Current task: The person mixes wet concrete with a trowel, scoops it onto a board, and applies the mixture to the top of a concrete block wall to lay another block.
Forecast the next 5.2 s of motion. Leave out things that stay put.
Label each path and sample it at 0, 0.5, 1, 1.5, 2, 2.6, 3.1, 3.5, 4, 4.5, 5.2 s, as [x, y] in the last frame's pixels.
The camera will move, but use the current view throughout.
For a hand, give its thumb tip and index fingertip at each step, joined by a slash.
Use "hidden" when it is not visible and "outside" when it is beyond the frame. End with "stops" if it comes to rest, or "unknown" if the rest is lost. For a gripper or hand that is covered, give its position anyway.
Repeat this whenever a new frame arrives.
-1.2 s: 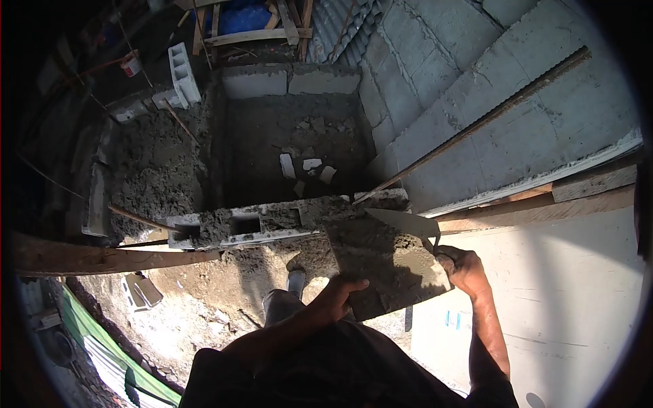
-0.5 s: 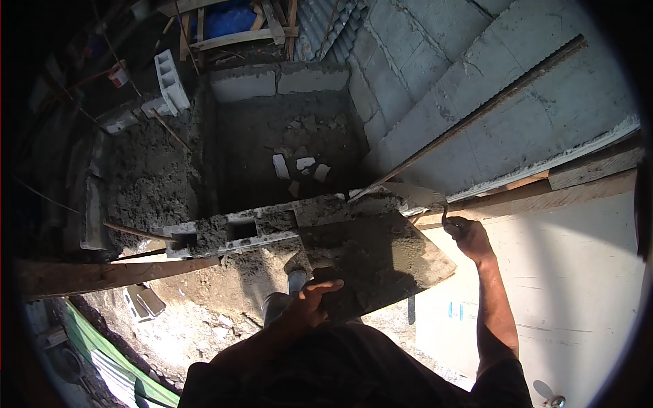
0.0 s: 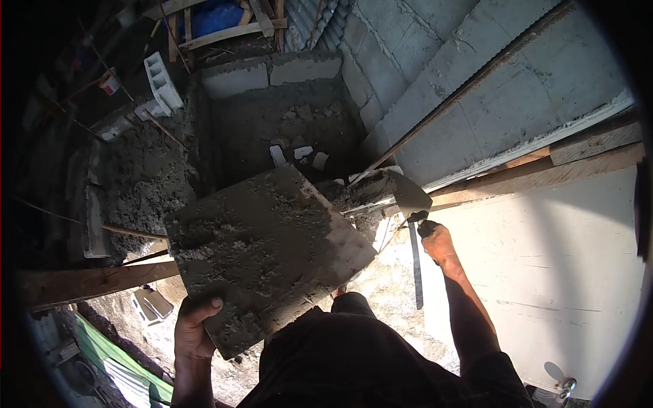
metal masonry trowel: [410, 197] [394, 207] [405, 207] [334, 246] [391, 236] [413, 211] [366, 275] [348, 271] [346, 250] [336, 242] [333, 255]
square wooden mortar board: [265, 255] [254, 288] [307, 325] [277, 326] [253, 324] [252, 324] [254, 301] [269, 280] [282, 277] [272, 291] [254, 301]
left hand: [218, 302]/[230, 288] [229, 338]/[225, 318] [288, 367]/[284, 348] [267, 357]/[262, 338] [242, 353]/[239, 331] [242, 348]/[241, 331] [246, 316]/[247, 309] [262, 292]/[261, 288] [277, 286]/[274, 282] [265, 301]/[263, 299] [249, 313]/[245, 313]
right hand: [425, 236]/[423, 227] [410, 235]/[409, 228] [418, 236]/[417, 232] [364, 265]/[361, 268] [416, 250]/[414, 255] [438, 230]/[431, 239] [388, 286]/[387, 296] [347, 283]/[349, 290] [336, 260]/[336, 266] [322, 246]/[322, 250] [328, 265]/[323, 267]

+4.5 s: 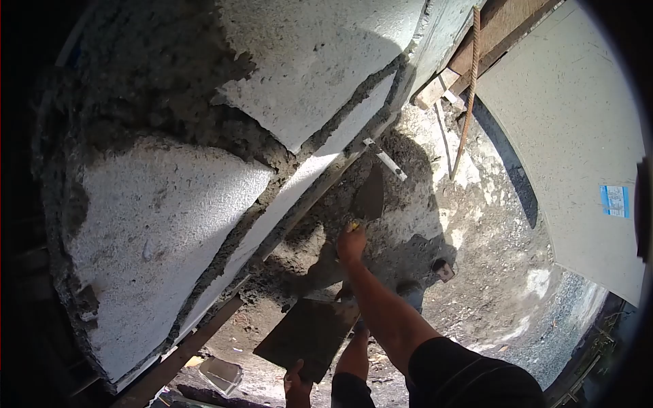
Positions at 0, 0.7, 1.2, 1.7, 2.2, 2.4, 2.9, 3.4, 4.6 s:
metal masonry trowel: [368, 201] [369, 240] hidden hidden hidden hidden hidden hidden hidden
square wooden mortar board: [306, 337] [283, 367] outside outside outside outside outside outside outside
left hand: [299, 361]/[299, 353] [279, 392]/[282, 385] outside outside outside outside outside outside outside
right hand: [348, 225]/[352, 229] [367, 266]/[360, 273] unknown

